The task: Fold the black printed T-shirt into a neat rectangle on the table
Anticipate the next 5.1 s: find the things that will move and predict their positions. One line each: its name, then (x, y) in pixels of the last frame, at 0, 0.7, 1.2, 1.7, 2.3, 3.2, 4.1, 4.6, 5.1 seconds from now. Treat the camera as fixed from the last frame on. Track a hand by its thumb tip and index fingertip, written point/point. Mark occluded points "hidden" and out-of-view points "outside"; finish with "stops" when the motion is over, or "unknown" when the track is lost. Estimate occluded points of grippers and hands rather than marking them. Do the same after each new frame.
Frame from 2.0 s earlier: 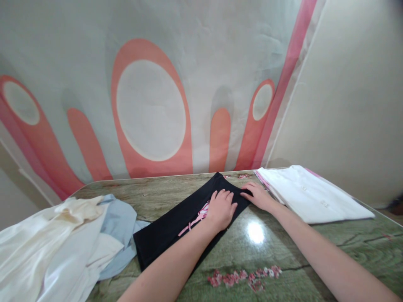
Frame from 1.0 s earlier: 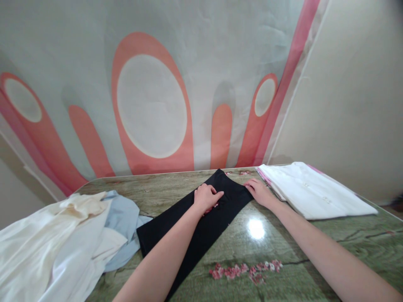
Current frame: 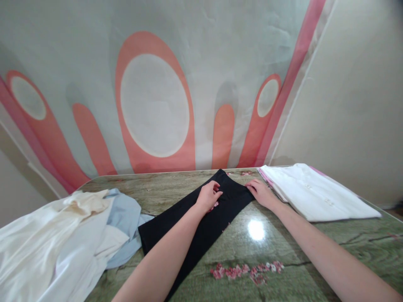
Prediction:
black printed T-shirt: (201, 219) (198, 212) (198, 211) (198, 211) (199, 221) stops
left hand: (222, 193)/(221, 188) (241, 212)/(242, 199) (243, 217)/(245, 204) (245, 219)/(246, 204) (216, 204)/(218, 205) (217, 207)/(217, 205) (216, 207)/(216, 206) (214, 206)/(212, 209) (209, 214)/(208, 216)
right hand: (248, 186)/(245, 188) (256, 183)/(254, 183) (251, 190)/(253, 191) (244, 190)/(237, 184) (235, 200)/(230, 189) (219, 196)/(215, 196) (221, 195)/(218, 194) stops

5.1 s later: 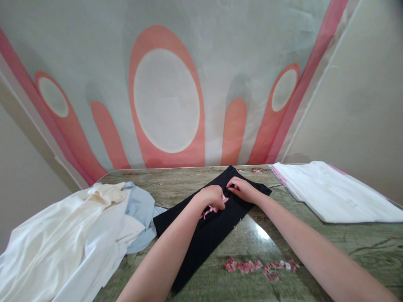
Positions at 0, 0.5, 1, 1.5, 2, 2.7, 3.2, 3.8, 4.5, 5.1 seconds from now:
black printed T-shirt: (210, 216) (210, 217) (209, 216) (214, 213) (216, 211) (219, 211) (222, 207) (224, 206) (223, 206) (220, 210)
left hand: (220, 208)/(219, 210) (220, 206)/(218, 206) (215, 213)/(213, 210) (212, 215)/(211, 214) (211, 212)/(211, 210) (209, 225)/(214, 208) (209, 232)/(215, 211) (207, 228)/(210, 218) (207, 222)/(212, 207) (209, 221)/(210, 209)
right hand: (230, 189)/(228, 188) (231, 188)/(229, 188) (252, 181)/(253, 179) (259, 189)/(265, 189) (261, 183)/(262, 182) (263, 178)/(264, 176) (264, 175)/(265, 175) (263, 180)/(263, 174) (252, 177)/(256, 169) (235, 177)/(235, 168)

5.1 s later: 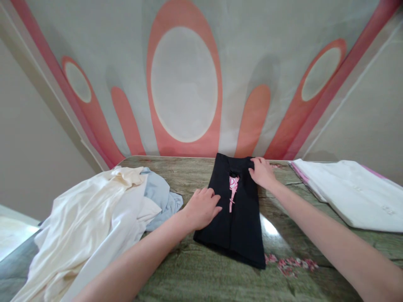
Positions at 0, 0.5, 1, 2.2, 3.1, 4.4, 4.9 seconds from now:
black printed T-shirt: (232, 201) (234, 203) (243, 200) (244, 200) (241, 200) stops
left hand: (223, 210)/(223, 199) (233, 215)/(230, 196) (245, 234)/(250, 216) (250, 248)/(244, 238) (228, 250)/(239, 231) (220, 247)/(222, 249) (225, 251)/(228, 248)
right hand: (250, 170)/(251, 161) (252, 227)/(244, 206) (275, 215)/(266, 207) (259, 198)/(255, 194) (236, 180)/(239, 170) (245, 210)/(243, 194) (243, 212)/(240, 196)

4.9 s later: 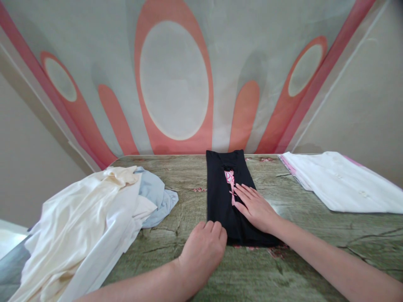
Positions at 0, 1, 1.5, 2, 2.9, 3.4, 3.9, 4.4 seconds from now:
left hand: (219, 241)/(222, 238) (234, 240)/(243, 221) (231, 206)/(231, 186) (234, 229)/(240, 209) (244, 241)/(249, 214) (248, 236)/(250, 211) (214, 179)/(209, 168) (219, 185)/(207, 172)
right hand: (236, 204)/(233, 189) (241, 203)/(234, 191) (243, 211)/(236, 192) (253, 212)/(240, 201) (267, 201)/(249, 193) (276, 213)/(255, 204) (234, 177)/(231, 168) (228, 202)/(229, 184)

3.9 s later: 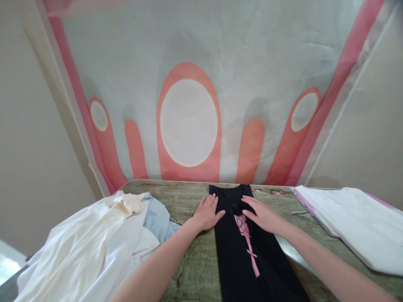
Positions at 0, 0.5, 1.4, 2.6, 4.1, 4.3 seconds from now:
black printed T-shirt: (247, 237) (247, 238) (268, 237) (272, 247) (272, 244) (265, 241)
left hand: (224, 212)/(218, 198) (229, 220)/(216, 203) (205, 215)/(202, 220) (207, 222)/(202, 227) (216, 196)/(219, 194) (225, 189)/(227, 187)
right hand: (245, 211)/(242, 201) (240, 244)/(240, 220) (221, 241)/(210, 225) (217, 245)/(211, 222) (237, 196)/(234, 194) (234, 196)/(233, 193)

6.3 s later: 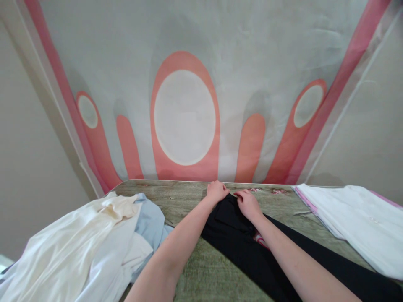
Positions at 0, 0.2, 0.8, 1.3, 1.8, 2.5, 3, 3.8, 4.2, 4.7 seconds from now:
black printed T-shirt: (266, 247) (266, 249) (268, 248) (269, 249) (275, 250) (276, 250) (272, 248) (261, 252) (250, 255) (231, 253)
left hand: (229, 190)/(225, 191) (227, 191)/(224, 193) (225, 191)/(224, 191) (226, 198)/(224, 192) (227, 203)/(225, 190) (246, 216)/(235, 199) (242, 216)/(234, 197) (242, 232)/(246, 217) (231, 221)/(238, 214) (223, 206)/(226, 196)
right hand: (241, 198)/(234, 195) (240, 198)/(233, 197) (243, 197)/(236, 194) (243, 198)/(236, 194) (245, 195)/(240, 190) (246, 195)/(243, 191) (260, 209)/(259, 209) (296, 261)/(309, 268) outside outside

